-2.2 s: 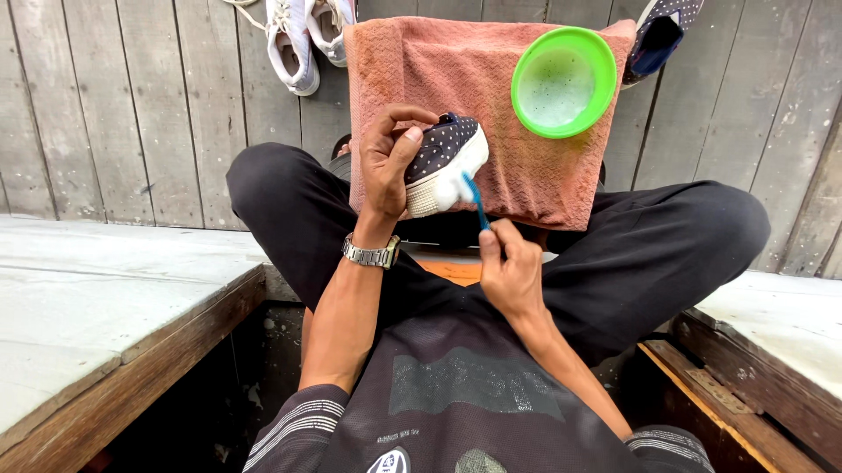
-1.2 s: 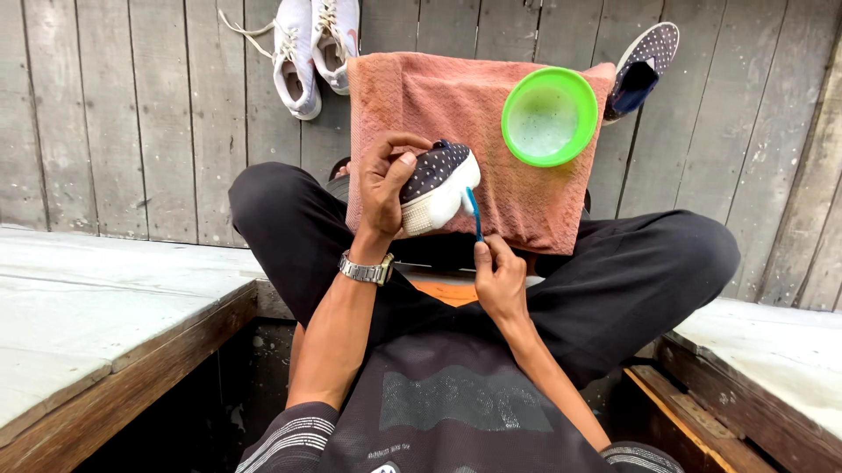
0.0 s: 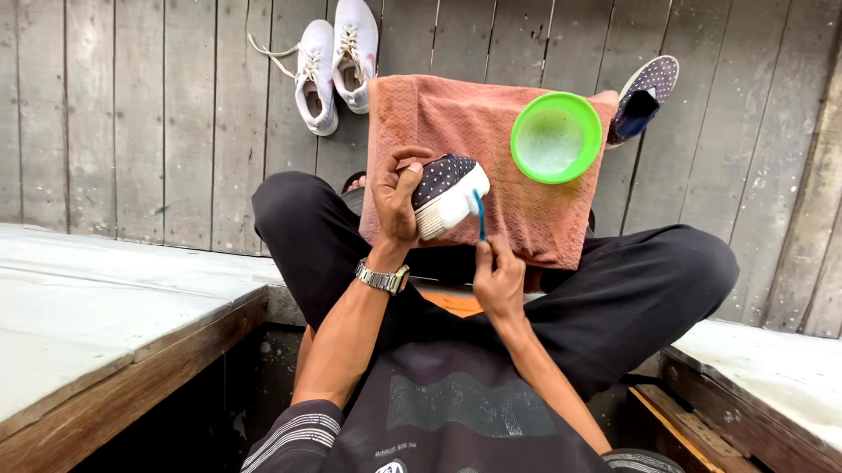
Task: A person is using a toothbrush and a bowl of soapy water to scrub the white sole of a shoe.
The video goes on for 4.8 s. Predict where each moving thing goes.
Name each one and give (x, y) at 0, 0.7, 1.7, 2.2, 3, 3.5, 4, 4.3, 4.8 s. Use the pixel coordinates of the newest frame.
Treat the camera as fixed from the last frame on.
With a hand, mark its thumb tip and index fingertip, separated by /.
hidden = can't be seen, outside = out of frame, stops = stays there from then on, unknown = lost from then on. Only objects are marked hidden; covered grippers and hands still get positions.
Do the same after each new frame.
blue toothbrush: (482, 219) (477, 227) (476, 241) (483, 232) (493, 225) (472, 237) (473, 242) (471, 246) (490, 224)
right hand: (483, 248)/(477, 256) (489, 248)/(482, 258) (495, 260)/(494, 263) (499, 255)/(499, 251) (504, 254)/(505, 250) (490, 260)/(487, 258) (494, 261)/(495, 248) (491, 263)/(492, 248) (502, 250)/(503, 243)

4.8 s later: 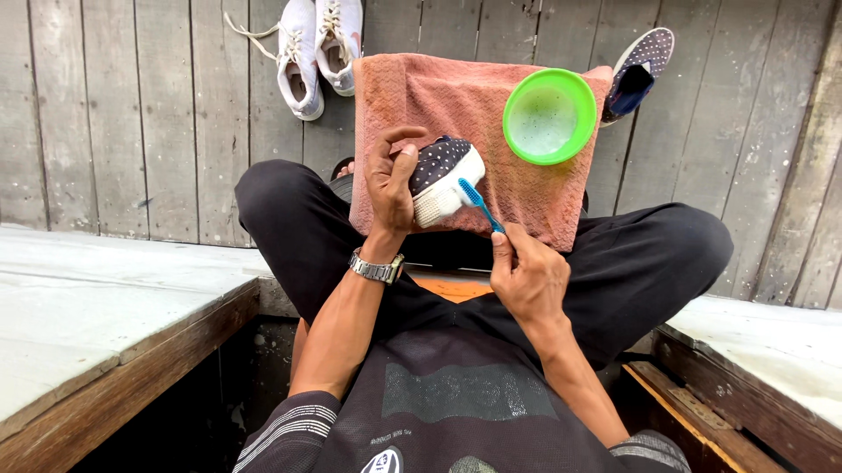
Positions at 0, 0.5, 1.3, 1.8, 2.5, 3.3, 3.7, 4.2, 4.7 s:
navy polka-dot shoe with white sole: (443, 179) (448, 171) (435, 174) (429, 182) (426, 184) (439, 190) (430, 187) (445, 187) (435, 183)
blue toothbrush: (485, 210) (476, 196) (477, 183) (469, 196) (480, 180) (485, 192) (475, 196) (482, 189) (468, 195)
left hand: (411, 149)/(417, 129) (401, 148)/(401, 120) (381, 145)/(383, 126) (380, 153)/(380, 131) (382, 161)/(388, 134) (401, 175)/(411, 126) (391, 160)/(384, 115) (408, 150)/(404, 103) (399, 142)/(403, 104)
right hand: (498, 236)/(499, 230) (485, 221)/(478, 228) (478, 211)/(472, 219) (470, 213)/(465, 222) (477, 204)/(470, 213) (487, 211)/(482, 225) (483, 218)/(475, 222) (482, 215)/(474, 218) (472, 217)/(468, 224)

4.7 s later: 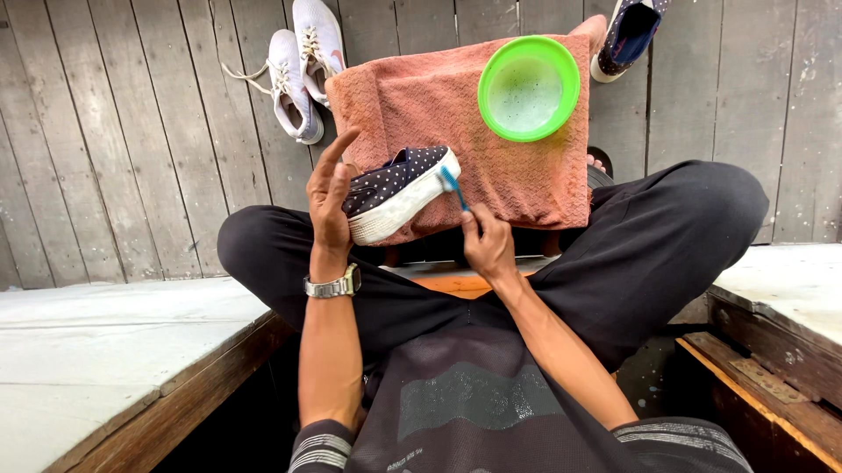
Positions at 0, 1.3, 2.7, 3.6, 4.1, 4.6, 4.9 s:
blue toothbrush: (458, 192) (480, 174) (461, 197) stops
left hand: (352, 162)/(350, 124) (355, 162)/(359, 133) (365, 165)/(369, 133) (371, 165)/(377, 134) (374, 160)/(379, 122) (383, 166)/(377, 121) (381, 171)/(376, 128)
right hand: (466, 214)/(465, 222) (481, 199)/(476, 213) (470, 214)/(468, 219) (474, 217)/(473, 221) stops

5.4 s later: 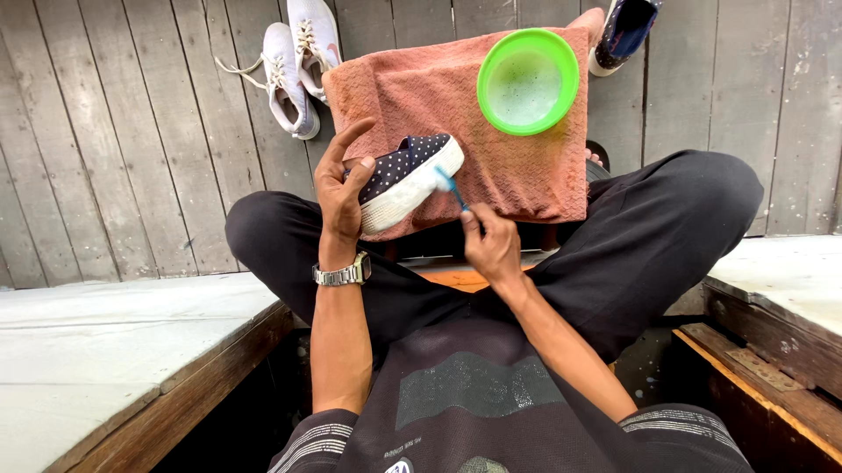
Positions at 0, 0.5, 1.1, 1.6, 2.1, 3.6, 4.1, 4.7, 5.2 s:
blue toothbrush: (455, 192) (435, 202) (430, 207) (427, 213) (469, 180) (467, 173) (477, 170) stops
right hand: (462, 215)/(461, 220) (449, 221)/(445, 227) (443, 230)/(438, 243) (441, 231)/(441, 245) (473, 204)/(474, 209) (469, 199)/(467, 208) (479, 193)/(470, 206) stops

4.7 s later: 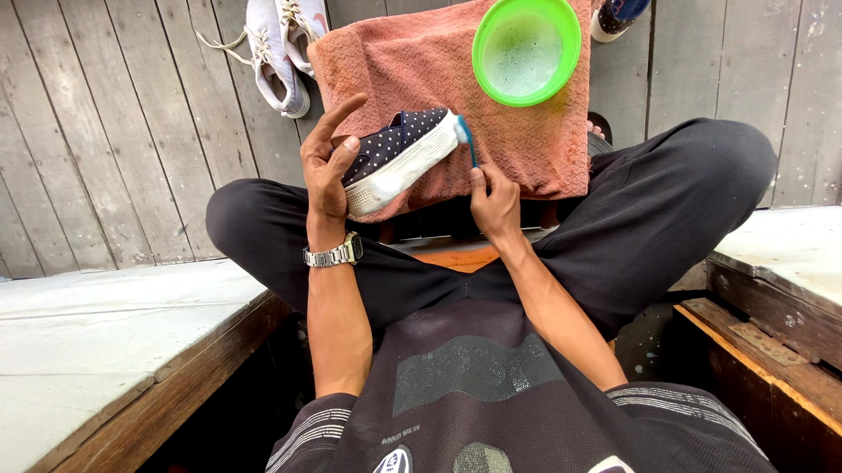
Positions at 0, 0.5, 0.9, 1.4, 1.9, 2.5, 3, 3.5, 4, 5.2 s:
blue toothbrush: (471, 145) (472, 142) (467, 147) (474, 143) (476, 164) (468, 149) (463, 155) (471, 153) (445, 173) (449, 176)
left hand: (360, 141)/(360, 91) (361, 133)/(361, 81) (359, 132)/(358, 81) (359, 133)/(359, 84) (361, 129)/(358, 77) (360, 130)/(359, 80) (363, 127)/(362, 74) (362, 130)/(358, 76) (362, 128)/(350, 72) (359, 140)/(350, 96)
right hand: (477, 172)/(473, 185) (473, 169)/(471, 183) (480, 172)/(472, 184) (478, 165)/(476, 171) (481, 180)/(477, 187) (476, 176)/(469, 181) (477, 184)/(471, 186) (475, 185)/(466, 188) (459, 199)/(450, 201) (453, 207)/(450, 203)

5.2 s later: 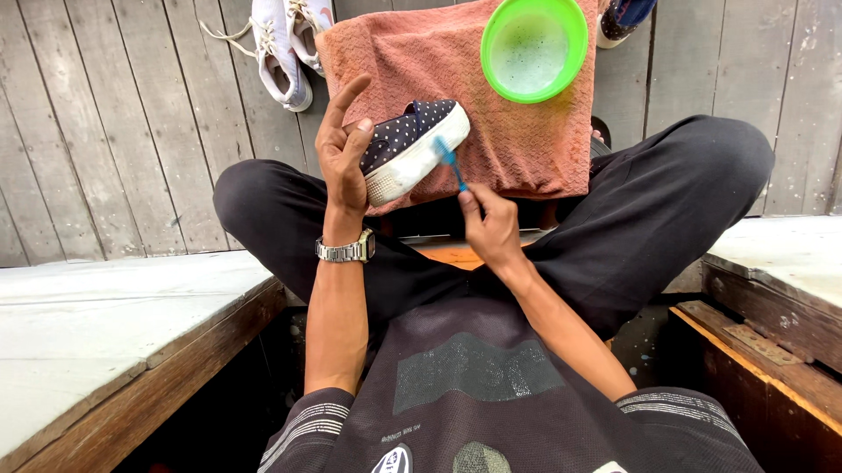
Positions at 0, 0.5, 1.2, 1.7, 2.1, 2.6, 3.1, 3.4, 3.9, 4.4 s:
navy polka-dot shoe with white sole: (412, 148) (411, 144) (410, 147) (402, 144) stops
blue toothbrush: (455, 168) (445, 177) (449, 176) (431, 187) (430, 189) (448, 177) (457, 166) (460, 163) (447, 170) (434, 189)
left hand: (369, 124)/(361, 79) (367, 119)/(359, 76) (367, 119)/(362, 76) (352, 115)/(358, 76) (332, 110)/(356, 75) (326, 113)/(349, 78) (348, 114)/(358, 78) stops
right hand: (458, 198)/(454, 196) (458, 202)/(451, 195) (458, 207)/(449, 201) (450, 212)/(444, 204) (445, 217)/(438, 211) (459, 201)/(456, 199) (464, 200)/(457, 196) (465, 197)/(463, 187) (459, 196)/(453, 185) (448, 218)/(444, 204)

